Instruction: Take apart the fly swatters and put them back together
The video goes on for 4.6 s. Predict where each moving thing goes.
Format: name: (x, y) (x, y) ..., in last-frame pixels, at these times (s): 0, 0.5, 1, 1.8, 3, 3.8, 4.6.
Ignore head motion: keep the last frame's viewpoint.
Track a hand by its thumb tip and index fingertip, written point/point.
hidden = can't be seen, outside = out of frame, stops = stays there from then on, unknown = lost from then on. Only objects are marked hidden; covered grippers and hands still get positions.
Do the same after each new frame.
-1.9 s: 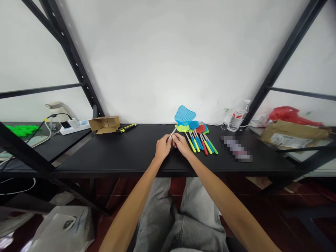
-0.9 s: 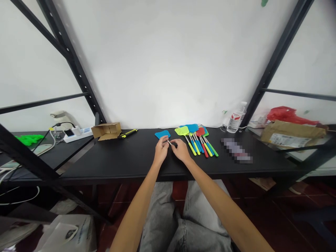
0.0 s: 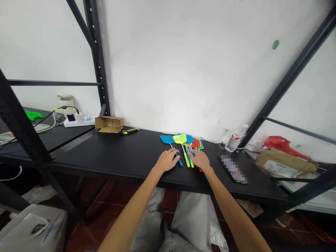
blue fly swatter: (171, 146) (164, 144) (153, 141) (140, 142) (134, 143) stops
bunch of colorful fly swatters: (191, 148) (175, 150) (167, 147) (155, 146) (145, 145) stops
green fly swatter head: hidden hidden hidden (170, 140) (205, 132) (204, 130) (205, 135)
green handle grip: hidden hidden hidden (156, 165) (190, 151) (193, 149) hidden
metal swatter rod: hidden hidden hidden hidden (202, 140) (203, 139) (209, 158)
red fly swatter head: (196, 143) (182, 143) (175, 141) (162, 140) (156, 139) stops
left hand: (179, 156)/(181, 152) (172, 155)/(174, 153) (161, 153)/(163, 149) (158, 155)/(157, 149) (190, 153)/(187, 159) (195, 150)/(192, 160) (196, 158)/(193, 155)
right hand: (190, 153)/(193, 149) (173, 154)/(177, 149) (172, 152)/(171, 144) (157, 154)/(158, 152) (193, 144)/(192, 146) (196, 138)/(197, 139) (204, 147)/(201, 145)

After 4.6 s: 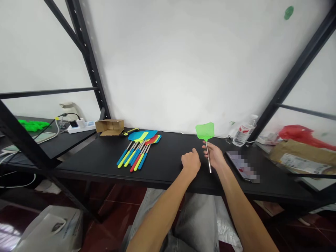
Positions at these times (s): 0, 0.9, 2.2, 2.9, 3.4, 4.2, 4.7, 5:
green fly swatter head: (205, 131) (165, 135) (177, 146) stops
metal swatter rod: (208, 157) (188, 165) (185, 154) stops
blue fly swatter head: hidden hidden (165, 138) (174, 126) (202, 125) (204, 130) (178, 135) (164, 134)
blue handle grip: hidden hidden hidden (160, 149) (188, 149) (196, 153) (200, 155) (200, 155)
metal swatter rod: hidden hidden hidden (164, 139) (193, 139) (209, 153) (191, 164) (188, 169)
left hand: (197, 156)/(194, 152) (165, 139)/(166, 144) (151, 150)/(147, 152) (162, 151)/(157, 149) (184, 150)/(186, 158) (202, 153)/(200, 149) (182, 138)/(184, 142) (168, 135)/(172, 137)
right hand: (205, 144)/(203, 142) (180, 150)/(179, 157) (159, 147)/(159, 155) (161, 140)/(160, 146) (195, 129)/(196, 134) (208, 148)/(205, 144) (182, 143)/(181, 151) (178, 147)/(178, 156)

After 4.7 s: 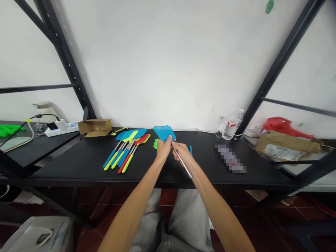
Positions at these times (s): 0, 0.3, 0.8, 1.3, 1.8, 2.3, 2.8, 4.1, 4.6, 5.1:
blue fly swatter head: (164, 133) (150, 133) (155, 145) (158, 145) stops
yellow fly swatter head: hidden hidden hidden (147, 138) (150, 135) (175, 120) (179, 121) (196, 127) (167, 130) (160, 143)
yellow handle grip: (127, 164) (127, 164) (127, 164) (130, 165) (133, 166) (150, 160) (168, 153) (200, 154) (197, 152) (197, 152)
metal swatter rod: hidden hidden hidden hidden (143, 148) (169, 135) (174, 135) (203, 150) (181, 154) (178, 162)
left hand: (172, 136)/(174, 140) (158, 133)/(162, 135) (160, 146)/(150, 143) (136, 155)/(130, 155) (142, 150)/(137, 159) (169, 143)/(167, 139) (176, 137)/(172, 143) (198, 148)/(194, 145) (171, 134)/(172, 140) (159, 142)/(151, 140)
right hand: (171, 140)/(171, 148) (167, 145)/(168, 154) (174, 146)/(175, 145) (173, 143)/(175, 143) (171, 138)/(169, 139) (167, 135)/(165, 140) (177, 129)/(173, 136) (199, 139)/(197, 139) (174, 142)/(173, 149) (174, 144)/(175, 146)

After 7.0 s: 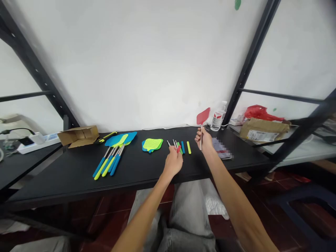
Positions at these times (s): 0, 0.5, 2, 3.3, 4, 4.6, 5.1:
metal swatter rod: (169, 144) (169, 144) hidden (170, 144) (172, 151) stops
red fly swatter head: (203, 116) (187, 125) (143, 141) (146, 147) stops
red handle grip: hidden hidden (169, 138) (187, 141) (183, 144) (183, 145) hidden
metal swatter rod: (201, 139) (194, 148) hidden (168, 145) (169, 151) stops
blue fly swatter head: hidden hidden hidden (129, 139) (129, 139) (121, 126) (184, 121)
blue handle grip: hidden hidden (114, 167) (114, 167) hidden hidden (176, 148)
metal swatter rod: hidden hidden hidden hidden hidden (117, 143) (179, 135)
right hand: (201, 124)/(198, 130) (191, 137)/(189, 142) (159, 145)/(163, 145) (185, 144)/(190, 143) (183, 145)/(187, 143) (184, 141)/(183, 142) (181, 131)/(179, 138)

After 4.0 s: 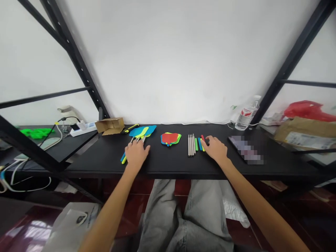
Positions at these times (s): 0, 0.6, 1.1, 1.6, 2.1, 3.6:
blue fly swatter head: (151, 130) (145, 117) (207, 115) (221, 123) (203, 119) (169, 136)
blue handle grip: hidden hidden (197, 142) hidden hidden (209, 144)
metal swatter rod: hidden (141, 132) (201, 129) (228, 148) (216, 155) (188, 151)
left hand: (151, 145)/(146, 144) (143, 140)/(139, 141) (198, 147)/(196, 146) (213, 140)/(212, 134) (208, 126)/(209, 134) (147, 144)/(142, 142)
right hand: (203, 141)/(207, 139) (205, 136)/(204, 138) (204, 126)/(200, 133) (224, 137)/(221, 136) (209, 133)/(209, 141) (183, 135)/(186, 136)

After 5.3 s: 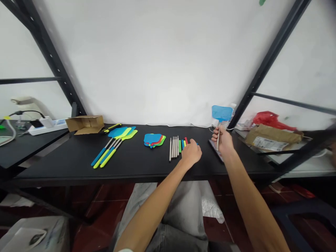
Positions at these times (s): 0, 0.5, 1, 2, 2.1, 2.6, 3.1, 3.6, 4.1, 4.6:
blue fly swatter head: (222, 113) (196, 125) (146, 124) (151, 138) stops
metal swatter rod: (218, 137) (207, 153) (178, 156) (158, 153) (158, 153) (161, 151) (165, 149) stops
yellow fly swatter head: (131, 134) (131, 134) (131, 134) (128, 134) (130, 132) (174, 117) (232, 116) (197, 127) (171, 124) (147, 129)
yellow handle grip: (108, 158) (108, 158) (108, 158) hidden hidden (165, 142) (181, 146) (195, 148) stops
metal swatter rod: (118, 145) (118, 145) (118, 145) (119, 144) (123, 143) (168, 132) (215, 137) (209, 156) (185, 157) (172, 156)
left hand: (199, 147)/(197, 146) (198, 135)/(196, 140) (149, 128)/(148, 135) (118, 149)/(114, 152) (122, 147)/(119, 151) (168, 142)/(165, 145) (201, 146)/(197, 152) (198, 141)/(196, 139) (174, 128)/(171, 133) (147, 130)/(145, 135)
right hand: (219, 125)/(217, 129) (198, 135)/(198, 139) (168, 139)/(167, 145) (163, 136)/(164, 138) (159, 137)/(159, 140) (169, 127)/(166, 136) (223, 122)/(217, 130) (201, 139)/(199, 137) (175, 134)/(174, 140) (167, 140)/(166, 146)

